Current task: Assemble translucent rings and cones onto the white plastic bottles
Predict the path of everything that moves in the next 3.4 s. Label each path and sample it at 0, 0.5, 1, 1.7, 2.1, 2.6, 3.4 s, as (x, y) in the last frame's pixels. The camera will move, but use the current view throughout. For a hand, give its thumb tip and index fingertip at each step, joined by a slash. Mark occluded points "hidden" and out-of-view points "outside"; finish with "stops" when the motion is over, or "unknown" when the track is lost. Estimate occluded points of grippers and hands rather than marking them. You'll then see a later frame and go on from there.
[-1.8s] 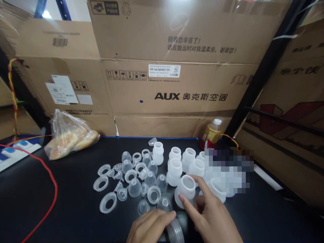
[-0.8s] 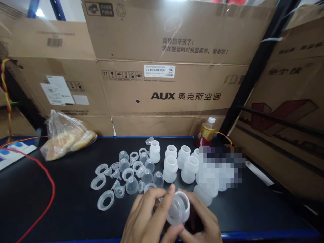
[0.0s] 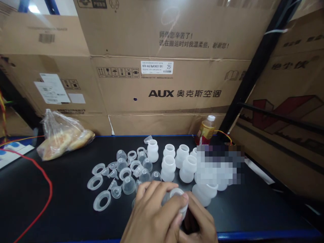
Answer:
left hand: (171, 207)/(186, 201) (175, 212)/(185, 187) (173, 209)/(176, 180) (174, 214)/(180, 176) (178, 210)/(176, 168) (185, 211)/(182, 171) (183, 217)/(184, 174)
right hand: (175, 212)/(172, 207) (173, 212)/(172, 200) (177, 212)/(176, 197) (174, 209)/(175, 197) (175, 208)/(178, 199) (176, 208)/(180, 202) (176, 208)/(180, 201)

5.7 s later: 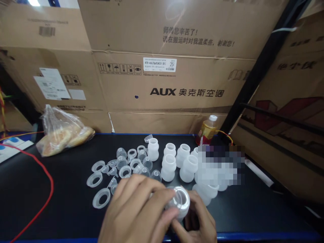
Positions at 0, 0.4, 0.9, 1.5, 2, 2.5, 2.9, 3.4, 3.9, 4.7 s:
small translucent nipple cone: (175, 200) (180, 198) (180, 197) (181, 197) (180, 195) (180, 194) (181, 192) (181, 191) (179, 190) (182, 191)
clear dome cap: hidden hidden hidden hidden hidden hidden hidden (157, 203) (159, 194) (183, 193)
left hand: (164, 199)/(172, 199) (174, 197)/(185, 192) (176, 199)/(187, 186) (178, 202)/(187, 189) (174, 205)/(183, 185) (175, 205)/(179, 179) (174, 202)/(179, 177) (152, 202)/(160, 189) (158, 196)/(156, 181) (182, 200)/(189, 181)
right hand: (173, 208)/(178, 197) (175, 209)/(177, 200) (174, 209)/(178, 198) (173, 211)/(177, 198) (174, 210)/(177, 196) (177, 211)/(188, 201) (180, 211)/(185, 200) (176, 209)/(185, 196) (175, 208)/(185, 196) (177, 210)/(183, 201)

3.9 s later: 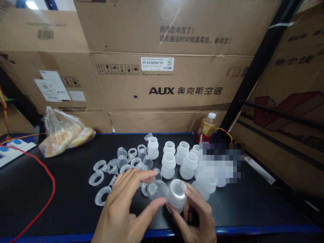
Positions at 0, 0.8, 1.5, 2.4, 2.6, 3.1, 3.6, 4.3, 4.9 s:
white plastic bottle: (176, 200) (177, 204) (173, 203) (174, 201) (175, 200) (174, 200) (175, 195) (175, 190) (175, 190)
translucent screw ring: (178, 190) (179, 195) (175, 194) (175, 193) (176, 192) (176, 192) (177, 185) (178, 180) (178, 180)
small translucent nipple cone: (179, 186) (181, 187) (177, 186) (177, 185) (178, 185) (177, 185) (179, 179) (180, 175) (180, 175)
clear dome cap: (157, 190) (181, 189) (176, 190) (176, 188) (177, 188) (177, 188) (179, 181) (179, 177) (179, 177)
left hand: (157, 192)/(155, 177) (181, 196)/(187, 177) (177, 192)/(182, 176) (185, 190)/(183, 185) (185, 191)/(183, 187) (187, 192)/(183, 187) (135, 196)/(137, 189) (146, 197)/(148, 204) (146, 195)/(147, 182)
right hand: (175, 204)/(184, 193) (177, 206)/(182, 197) (176, 207)/(181, 192) (177, 209)/(191, 189) (177, 207)/(188, 187) (177, 204)/(184, 185) (174, 198)/(184, 178) (208, 190)/(223, 177) (199, 185)/(217, 175)

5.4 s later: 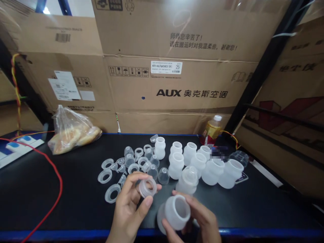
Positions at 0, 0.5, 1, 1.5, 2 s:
translucent screw ring: (147, 187) (156, 196) (158, 197) (159, 199) (159, 200)
white plastic bottle: (174, 215) (156, 206) (158, 207) (158, 209) (158, 210)
left hand: (151, 193)/(145, 178) (159, 210)/(156, 200) (162, 205)/(157, 204) (163, 205)/(164, 194) (164, 212)/(159, 210)
right hand: (167, 214)/(182, 200) (147, 210)/(156, 198) (150, 209)/(159, 203) (153, 210)/(159, 204) (152, 212)/(161, 207)

